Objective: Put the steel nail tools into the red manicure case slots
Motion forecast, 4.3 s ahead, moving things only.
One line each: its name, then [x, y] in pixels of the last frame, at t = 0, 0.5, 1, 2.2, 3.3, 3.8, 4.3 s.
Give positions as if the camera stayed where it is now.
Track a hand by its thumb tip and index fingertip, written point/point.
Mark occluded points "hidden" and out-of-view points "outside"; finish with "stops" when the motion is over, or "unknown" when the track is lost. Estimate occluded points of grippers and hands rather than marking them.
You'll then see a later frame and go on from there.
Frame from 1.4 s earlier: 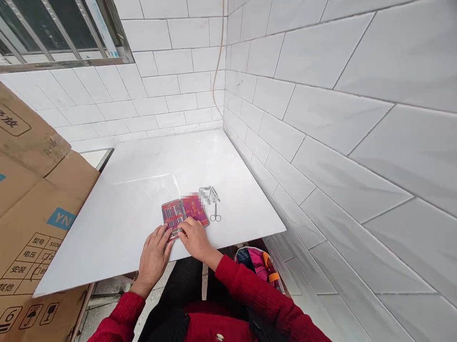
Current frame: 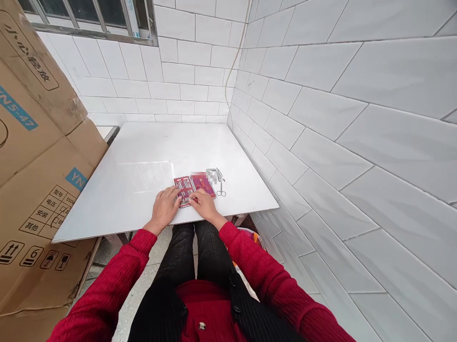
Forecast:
left hand: [180, 197]/[182, 190] [178, 178]/[181, 180] [187, 175]/[191, 180] stops
right hand: [190, 201]/[188, 199] [190, 201]/[188, 199] [191, 202]/[189, 197] [215, 175]/[216, 177] [206, 170]/[206, 170] stops

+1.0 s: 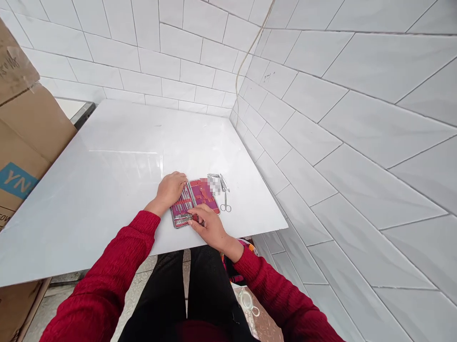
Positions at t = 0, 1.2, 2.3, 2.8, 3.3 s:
right hand: [190, 220]/[187, 213] [218, 182]/[219, 185] [211, 178]/[208, 177] stops

